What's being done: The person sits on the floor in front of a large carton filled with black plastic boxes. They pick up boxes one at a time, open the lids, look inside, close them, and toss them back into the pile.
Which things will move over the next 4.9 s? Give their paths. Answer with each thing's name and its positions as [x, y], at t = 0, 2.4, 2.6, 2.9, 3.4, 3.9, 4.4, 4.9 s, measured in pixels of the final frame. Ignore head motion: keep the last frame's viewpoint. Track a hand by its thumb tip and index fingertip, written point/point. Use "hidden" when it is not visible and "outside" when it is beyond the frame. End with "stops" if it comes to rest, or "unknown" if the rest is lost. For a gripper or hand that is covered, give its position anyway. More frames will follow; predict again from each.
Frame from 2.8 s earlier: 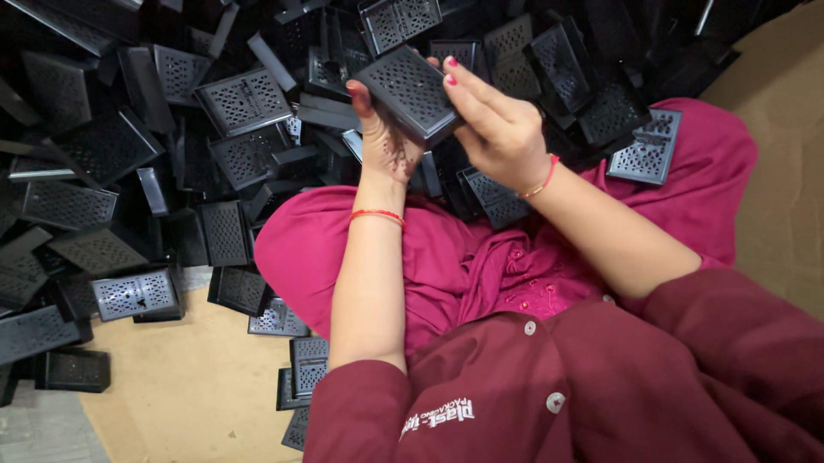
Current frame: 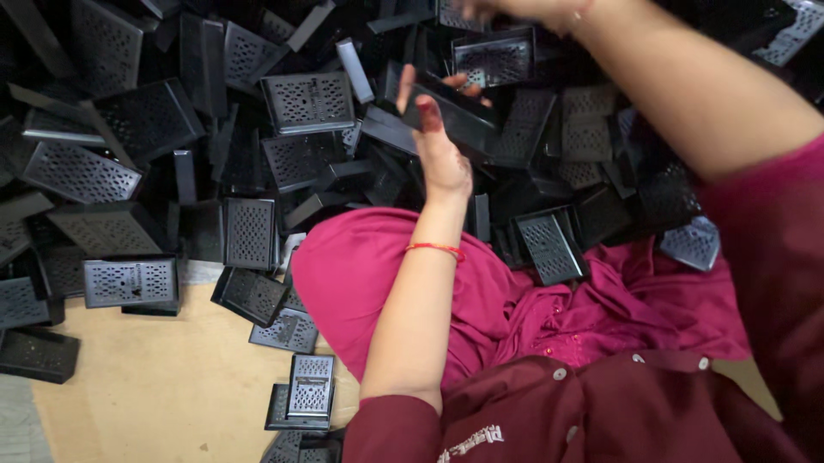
black perforated plastic box: [448, 113] [461, 110] [458, 110] [462, 106] [473, 100] [555, 150] [539, 138] [524, 137]
left hand: [420, 103]/[408, 63] [418, 88]/[437, 54] [423, 90]/[435, 56] [428, 85]/[438, 52] [471, 88]/[458, 41] [542, 185]/[547, 99] [542, 181]/[540, 94] [531, 177]/[520, 100]
right hand: [472, 47]/[468, 48] [442, 33]/[464, 20] unknown

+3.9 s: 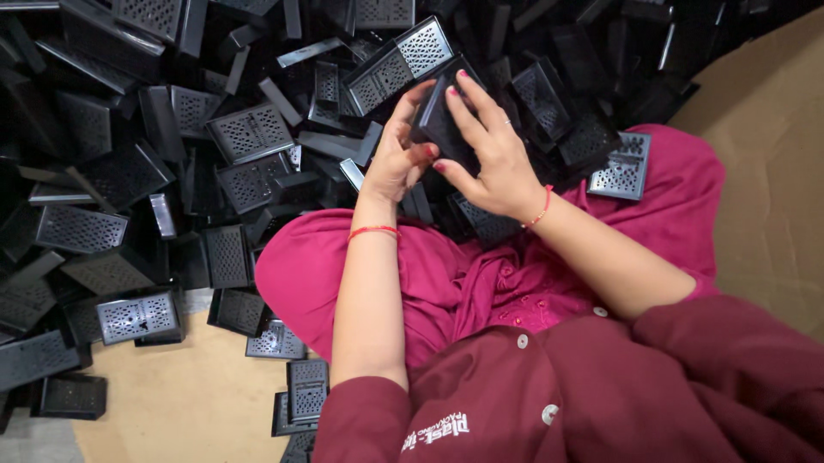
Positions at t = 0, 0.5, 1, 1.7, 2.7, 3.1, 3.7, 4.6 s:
black perforated plastic box: [440, 118] [429, 112] [421, 116] [402, 125] [394, 132] [391, 109] [383, 124] [437, 121]
left hand: [438, 150]/[433, 81] [445, 149]/[428, 78] [440, 149]/[417, 88] [355, 132]/[395, 96] [360, 114]/[394, 116] [361, 130]/[396, 105] [341, 112]/[371, 106] [454, 142]/[428, 76]
right hand: [444, 160]/[453, 90] [448, 149]/[435, 110] [445, 149]/[426, 113] [446, 151]/[442, 112] [415, 146]/[430, 107] [413, 121]/[423, 89] [403, 132]/[408, 95] [460, 136]/[431, 102]

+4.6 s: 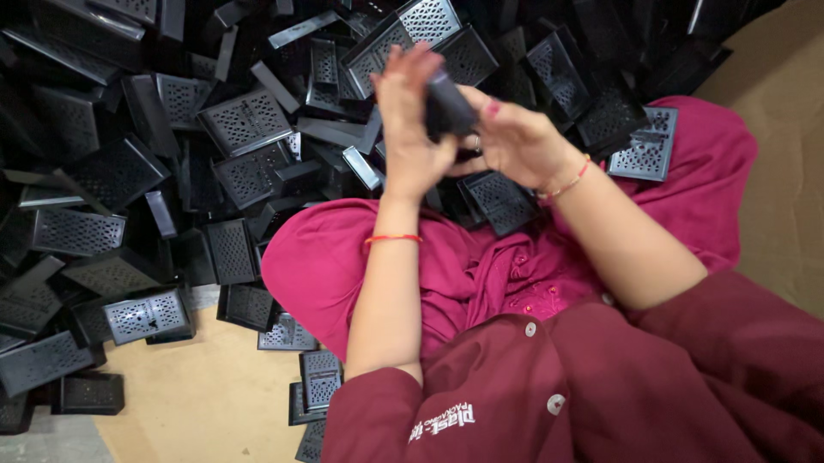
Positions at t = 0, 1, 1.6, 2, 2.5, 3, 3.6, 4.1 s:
black perforated plastic box: [447, 105] [434, 135] [448, 115] [448, 114] [449, 117] [444, 111] [442, 109] [440, 115]
left hand: [465, 126]/[437, 56] [399, 94]/[397, 83] [455, 126]/[428, 63] [454, 135]/[427, 68] [452, 142]/[427, 76] [453, 135]/[427, 75] [451, 135]/[427, 76] [445, 138]/[424, 79]
right hand: [474, 122]/[439, 84] [445, 147]/[428, 118] [474, 113]/[455, 75] [468, 129]/[446, 91] [470, 129]/[449, 94] [474, 128]/[459, 91] [471, 135]/[450, 100] [458, 149]/[443, 101]

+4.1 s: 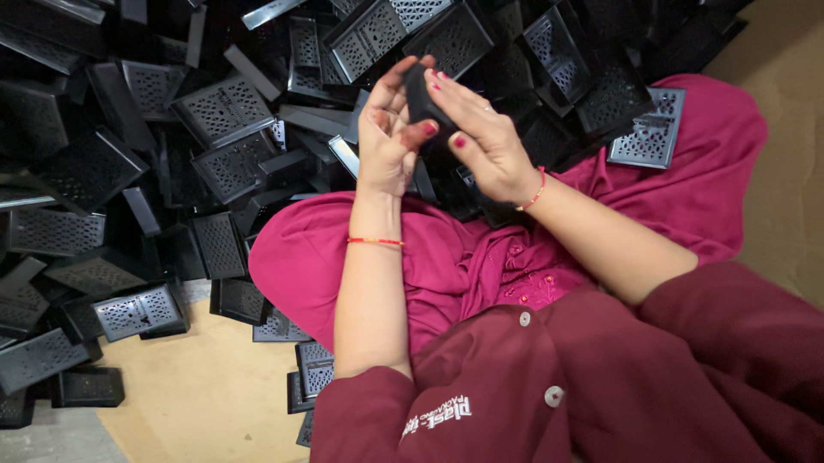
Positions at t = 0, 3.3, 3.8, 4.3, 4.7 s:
black perforated plastic box: [429, 103] [365, 85] [352, 85] [364, 79] [427, 99]
left hand: [435, 127]/[412, 61] [322, 87]/[325, 52] [311, 91]/[314, 52] [308, 85]/[324, 33] [375, 97]/[393, 41]

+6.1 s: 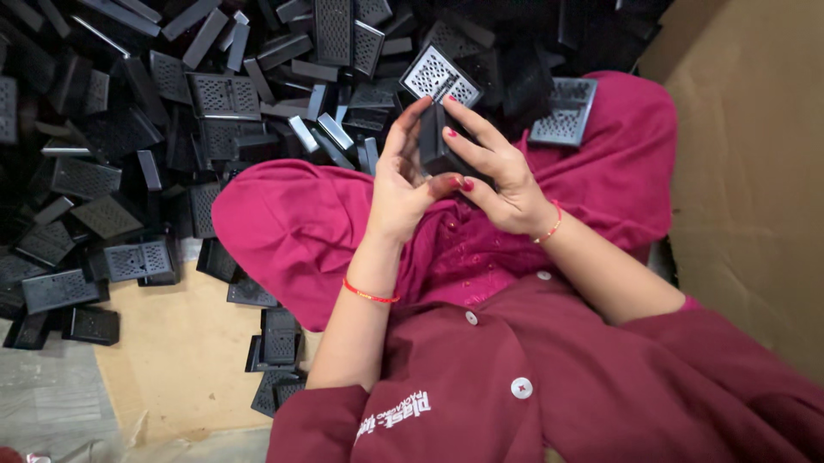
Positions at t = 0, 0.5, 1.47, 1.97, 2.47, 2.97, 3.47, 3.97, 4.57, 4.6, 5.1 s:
black perforated plastic box: [444, 141] [426, 140] [410, 145] [423, 18] hidden hidden hidden hidden hidden hidden hidden
black perforated plastic box half: hidden hidden hidden hidden hidden [406, 134] [376, 140] [386, 130] [418, 133] stops
black perforated plastic lid: [367, 49] [367, 49] [367, 49] [367, 49] [367, 49] [367, 49] [363, 45] [383, 36] [435, 138] [435, 139] [417, 135]
left hand: [459, 180]/[425, 99] [431, 160]/[412, 113] [374, 142]/[389, 101] [354, 132]/[393, 102] [354, 135]/[403, 108] [395, 143]/[383, 101] [326, 135]/[369, 94] [343, 127]/[367, 94] [424, 158]/[406, 102] [424, 159]/[407, 103] [386, 140]/[391, 95]
right hand: [461, 182]/[443, 135] [445, 155]/[427, 122] [443, 168]/[435, 132] [478, 85]/[453, 45] unknown

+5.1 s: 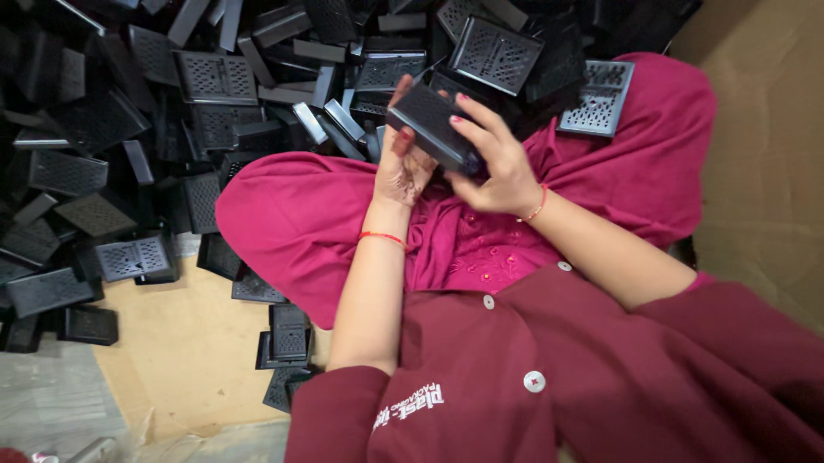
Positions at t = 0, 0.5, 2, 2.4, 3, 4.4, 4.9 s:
black perforated plastic box: hidden hidden hidden hidden [277, 86] [424, 131] [442, 128]
left hand: [406, 134]/[407, 80] [388, 122]/[409, 85] [368, 116]/[421, 85] [376, 110]/[432, 82] [377, 113]/[423, 83] [390, 129]/[401, 76] [429, 140]/[427, 77]
right hand: [456, 165]/[455, 114] [462, 159]/[458, 138] [314, 18]/outside unknown

